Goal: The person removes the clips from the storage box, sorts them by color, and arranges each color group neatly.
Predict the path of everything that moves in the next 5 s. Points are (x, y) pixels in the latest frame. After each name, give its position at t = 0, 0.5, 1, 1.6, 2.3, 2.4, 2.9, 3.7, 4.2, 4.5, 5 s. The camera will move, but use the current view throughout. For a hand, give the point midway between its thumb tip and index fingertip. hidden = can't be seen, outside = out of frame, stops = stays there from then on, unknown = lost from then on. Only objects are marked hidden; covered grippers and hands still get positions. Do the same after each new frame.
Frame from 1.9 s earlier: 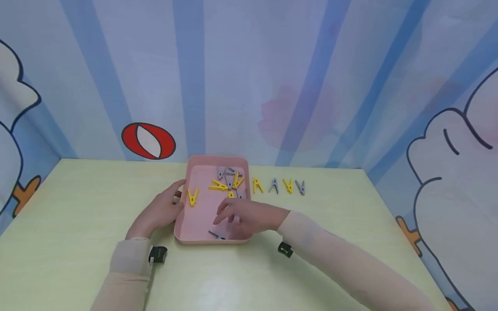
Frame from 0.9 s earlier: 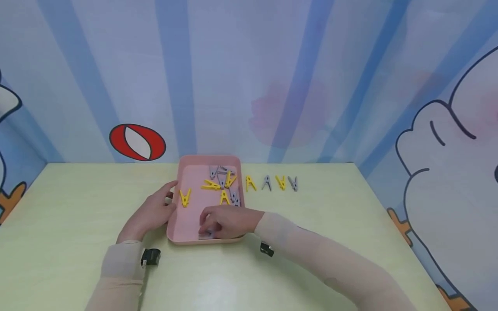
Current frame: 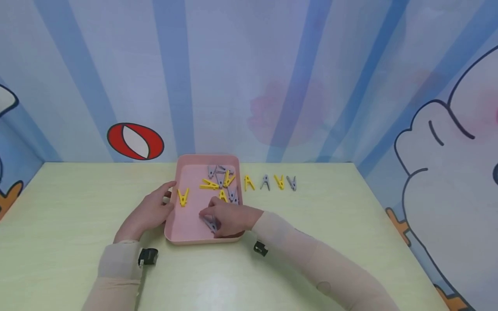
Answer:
gray clothespin: (210, 224) (211, 222) (212, 219) (216, 209) (230, 193) (232, 193) (247, 188) (248, 197) stops
right hand: (209, 222) (210, 221) (211, 217) (215, 207) (226, 192) (229, 191) (243, 187) (243, 195) stops

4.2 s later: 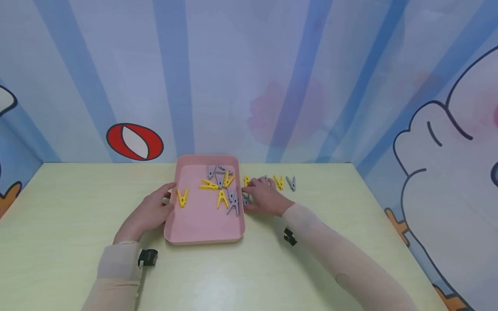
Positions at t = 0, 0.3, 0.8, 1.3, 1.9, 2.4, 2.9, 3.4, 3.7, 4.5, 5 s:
right hand: (242, 196) (241, 194) (242, 194) (244, 188) (228, 190) (221, 196) (217, 198) (217, 198) (217, 198) (218, 198) (222, 192)

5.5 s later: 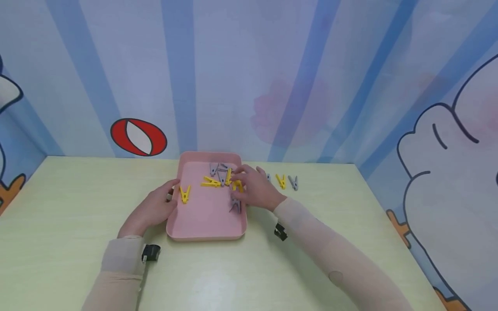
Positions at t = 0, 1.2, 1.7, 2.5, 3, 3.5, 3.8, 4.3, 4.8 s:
yellow clothespin: (238, 185) (262, 191) (265, 196) stops
right hand: (232, 185) (256, 191) (258, 196) (257, 198) (257, 199) (257, 198) (258, 195) (250, 187) (236, 193)

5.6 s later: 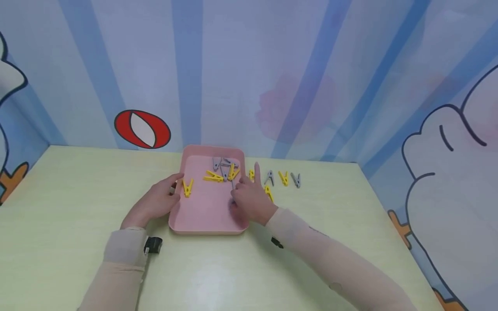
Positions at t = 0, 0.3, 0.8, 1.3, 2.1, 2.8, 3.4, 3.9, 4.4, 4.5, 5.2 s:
gray clothespin: (233, 201) hidden hidden hidden hidden (226, 195) (242, 187) (265, 183) (278, 184) (281, 185) (281, 187)
right hand: (236, 199) (234, 202) (224, 208) (223, 205) (225, 206) (226, 197) (241, 191) (260, 183) (274, 184) (276, 186) (277, 187)

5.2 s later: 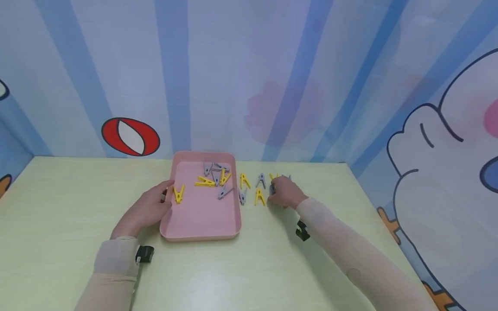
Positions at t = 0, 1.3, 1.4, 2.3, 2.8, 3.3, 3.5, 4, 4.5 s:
gray clothespin: (225, 194) (225, 194) (225, 194) (225, 194) (224, 193) (223, 193) (222, 193) (222, 191) (218, 186)
right hand: (269, 189) (266, 182) (264, 179) (225, 185) (223, 193) (225, 190) (224, 191) (219, 186) (213, 185)

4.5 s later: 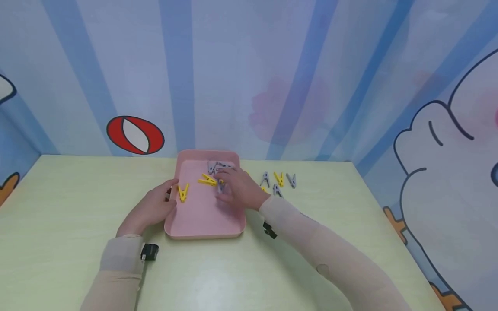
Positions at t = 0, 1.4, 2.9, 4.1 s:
gray clothespin: (222, 185) (274, 172) (301, 180) (304, 180)
right hand: (217, 184) (267, 169) (295, 177) (247, 159)

